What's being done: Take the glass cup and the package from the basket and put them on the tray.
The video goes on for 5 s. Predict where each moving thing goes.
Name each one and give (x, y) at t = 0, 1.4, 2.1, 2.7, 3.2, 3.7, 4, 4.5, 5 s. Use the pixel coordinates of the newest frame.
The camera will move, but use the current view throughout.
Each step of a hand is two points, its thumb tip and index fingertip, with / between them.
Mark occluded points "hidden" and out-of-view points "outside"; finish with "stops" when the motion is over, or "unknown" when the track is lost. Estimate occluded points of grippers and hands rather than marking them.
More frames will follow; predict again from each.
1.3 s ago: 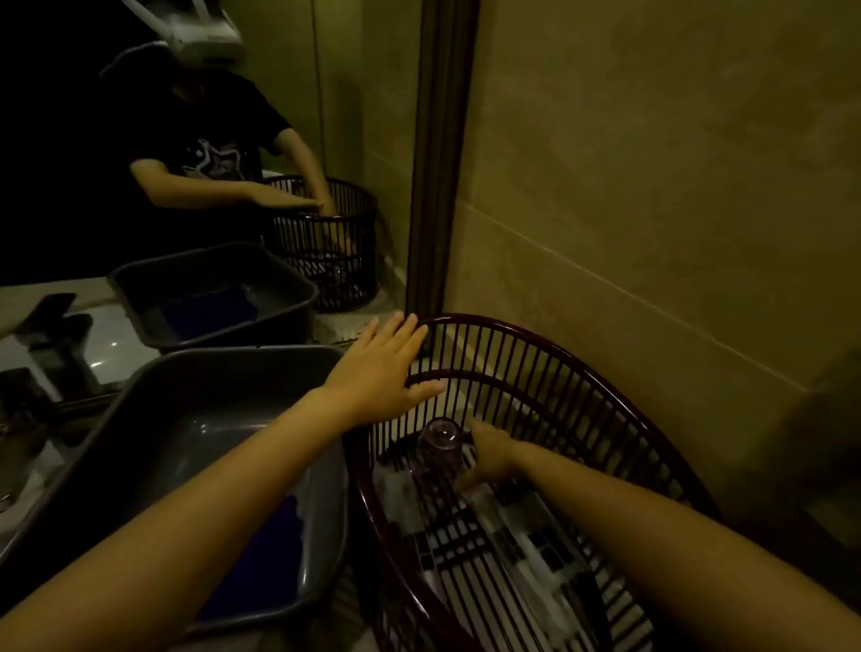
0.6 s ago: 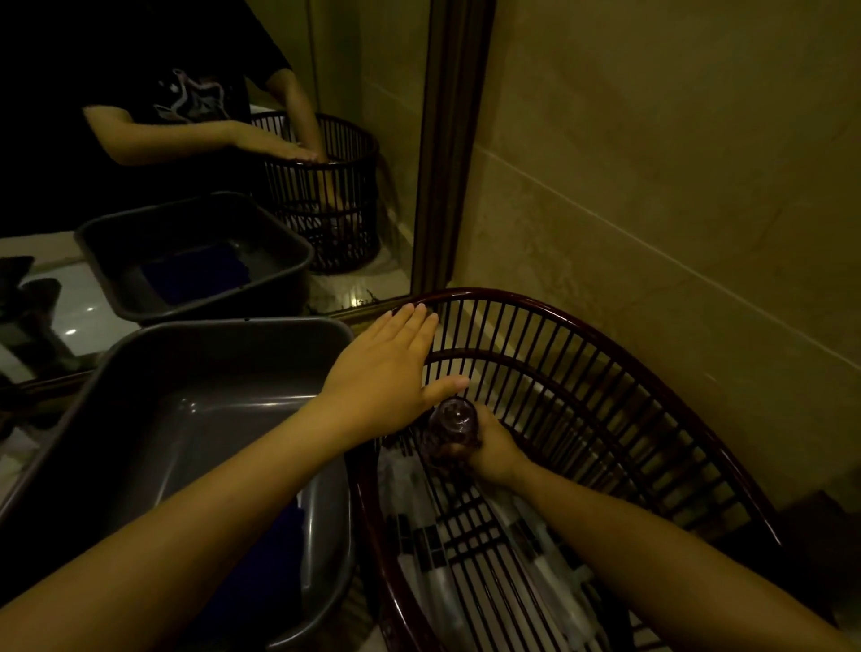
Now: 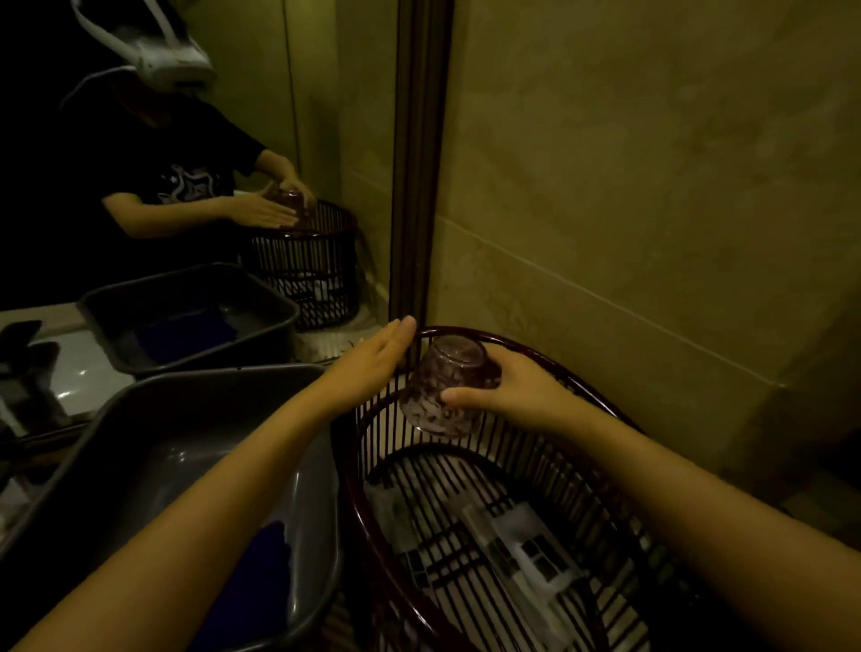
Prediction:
purple glass cup: (444, 384) (393, 335) (394, 336) (399, 337) (378, 335) outside hidden hidden hidden
white square and long amenity packages: (525, 558) (525, 558) (496, 536) (493, 497) (496, 400) outside hidden hidden hidden
left hand: (413, 320)/(410, 319) (386, 296)/(409, 303) (385, 300)/(411, 305) (396, 302)/(418, 309) (386, 300)/(383, 291) outside unknown
right hand: (437, 394)/(441, 352) (522, 509)/(509, 496) (471, 495)/(455, 480) (466, 447)/(465, 442) (480, 327)/(481, 319) (47, 201)/(43, 161) unknown

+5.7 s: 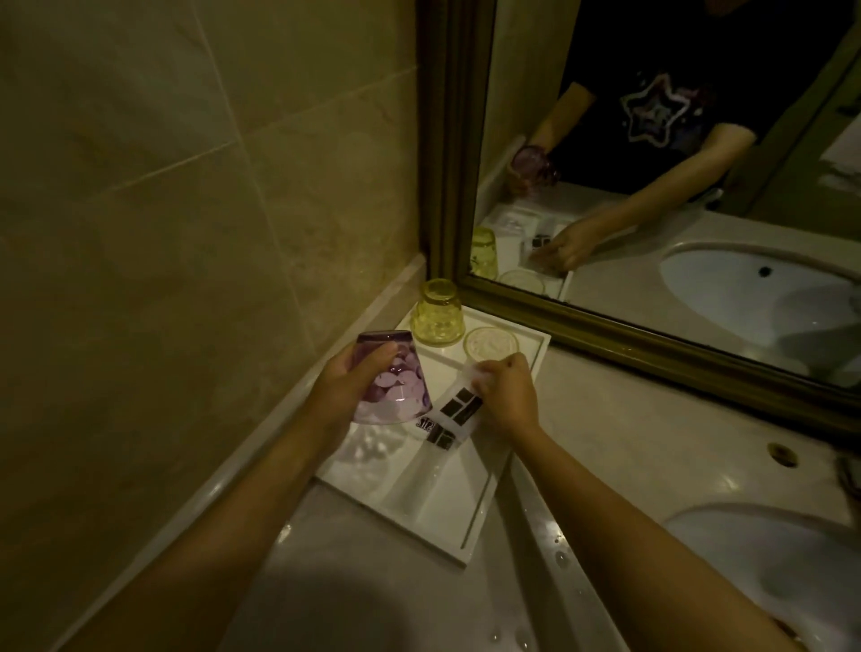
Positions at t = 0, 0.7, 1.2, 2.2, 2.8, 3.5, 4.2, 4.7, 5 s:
purple glass cup: (390, 378) (408, 360) (457, 346) (496, 328) stops
white square and long amenity packages: (449, 419) (453, 469) (454, 471) (454, 471) (453, 471) (449, 466) (446, 455) (457, 483) (456, 491)
left hand: (394, 346)/(403, 343) (410, 333)/(421, 328) (471, 324)/(464, 304) (517, 338)/(491, 299) (426, 462)/(421, 441) (455, 508)/(449, 476) (454, 514)/(473, 498) (462, 456)/(472, 438) (561, 478)/(564, 414)
right hand: (480, 375)/(481, 363) (465, 443)/(464, 445) (468, 380)/(486, 326) (491, 353)/(503, 314) (461, 394)/(457, 384) (477, 420)/(480, 412) (476, 433)/(478, 425) (504, 459)/(518, 423) (597, 533)/(641, 462)

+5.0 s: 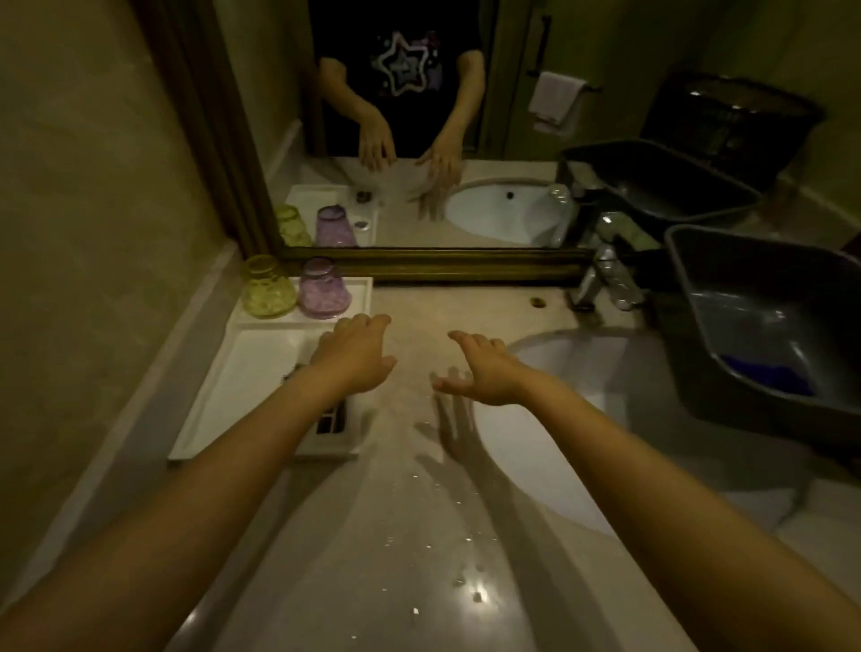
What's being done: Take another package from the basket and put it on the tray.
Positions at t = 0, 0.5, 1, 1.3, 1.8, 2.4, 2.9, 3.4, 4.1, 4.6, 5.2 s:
long white toothbrush packages: hidden hidden outside outside outside outside outside outside outside outside (403, 504)
left hand: (397, 356)/(387, 315) (787, 439)/(762, 370) outside outside outside outside outside outside outside outside (356, 366)/(316, 333)
right hand: (431, 381)/(448, 329) (812, 467)/(804, 382) outside outside outside outside outside outside outside outside (268, 237)/(275, 253)

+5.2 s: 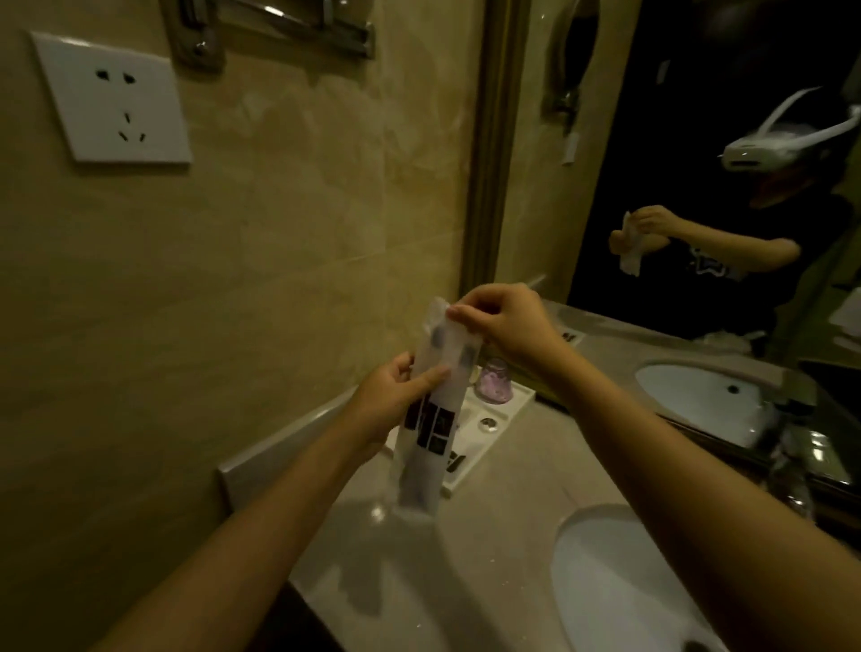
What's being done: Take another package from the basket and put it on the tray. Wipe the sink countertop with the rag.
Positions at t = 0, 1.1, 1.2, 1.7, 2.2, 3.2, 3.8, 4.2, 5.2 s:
long white toothbrush packages: (430, 414) (413, 410) stops
left hand: (448, 367)/(447, 359) (387, 420)/(382, 410) (393, 424)/(384, 405) (420, 439)/(408, 415) (413, 438)/(405, 421) (510, 472)/(519, 438) outside outside outside
right hand: (443, 308)/(446, 317) (441, 377)/(444, 386) (441, 380)/(445, 386) (455, 385)/(455, 388) (438, 389)/(446, 383) (536, 501)/(575, 467) outside outside outside

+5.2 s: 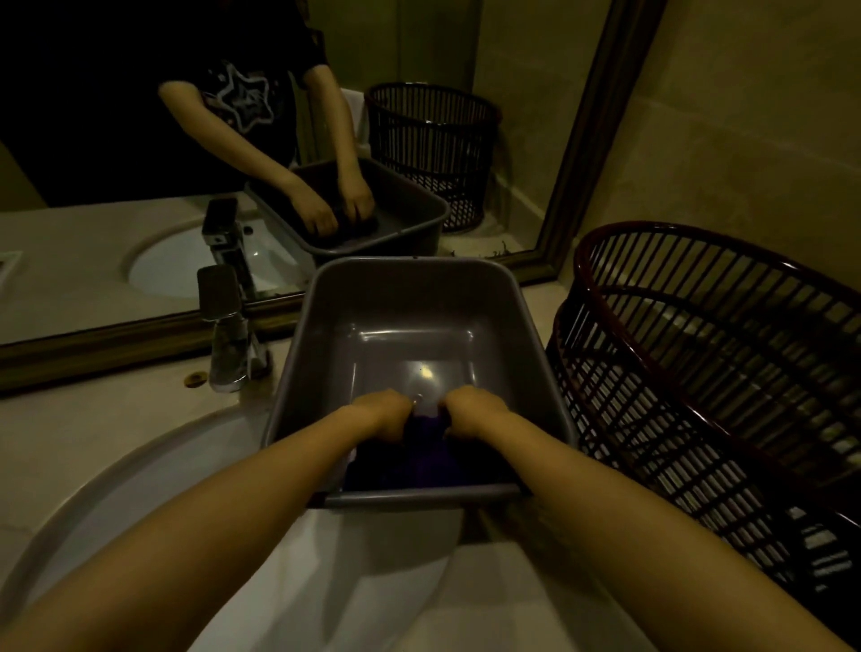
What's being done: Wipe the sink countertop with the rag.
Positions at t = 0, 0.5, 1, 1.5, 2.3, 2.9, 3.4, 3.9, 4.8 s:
purple rag: (424, 450) (360, 346) outside outside outside outside outside outside outside
left hand: (405, 437)/(411, 418) (341, 336)/(342, 297) outside outside outside outside outside outside outside
right hand: (448, 428)/(446, 417) (393, 302)/(387, 285) outside outside outside outside outside outside outside

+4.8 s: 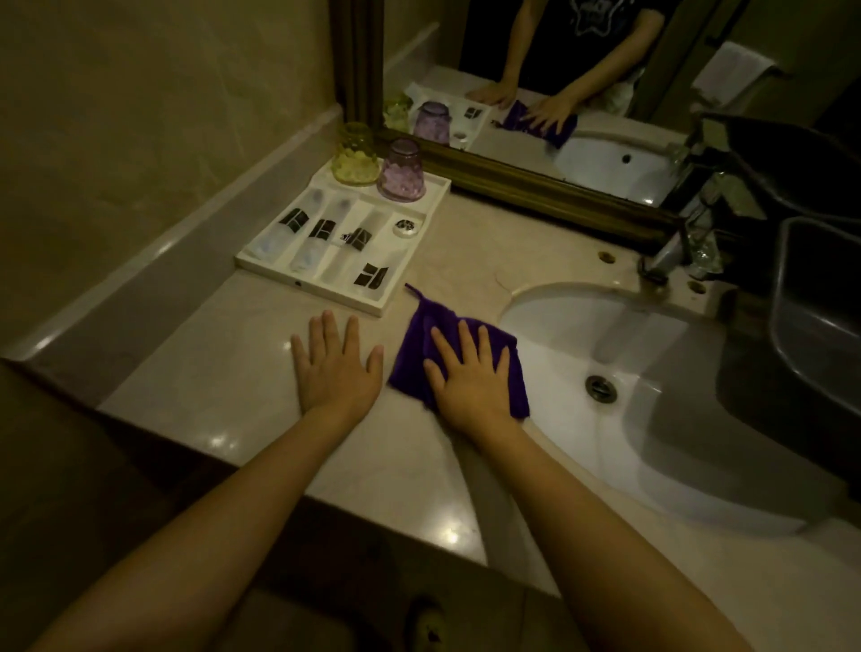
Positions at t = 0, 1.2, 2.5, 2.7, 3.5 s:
purple rag: (459, 360) (454, 284) (375, 466) (405, 455) outside
left hand: (377, 346)/(347, 312) (378, 345)/(349, 311) (369, 477)/(382, 428) (399, 444)/(404, 418) outside
right hand: (430, 357)/(439, 322) (424, 287)/(426, 259) (387, 477)/(397, 445) (424, 448)/(427, 434) outside

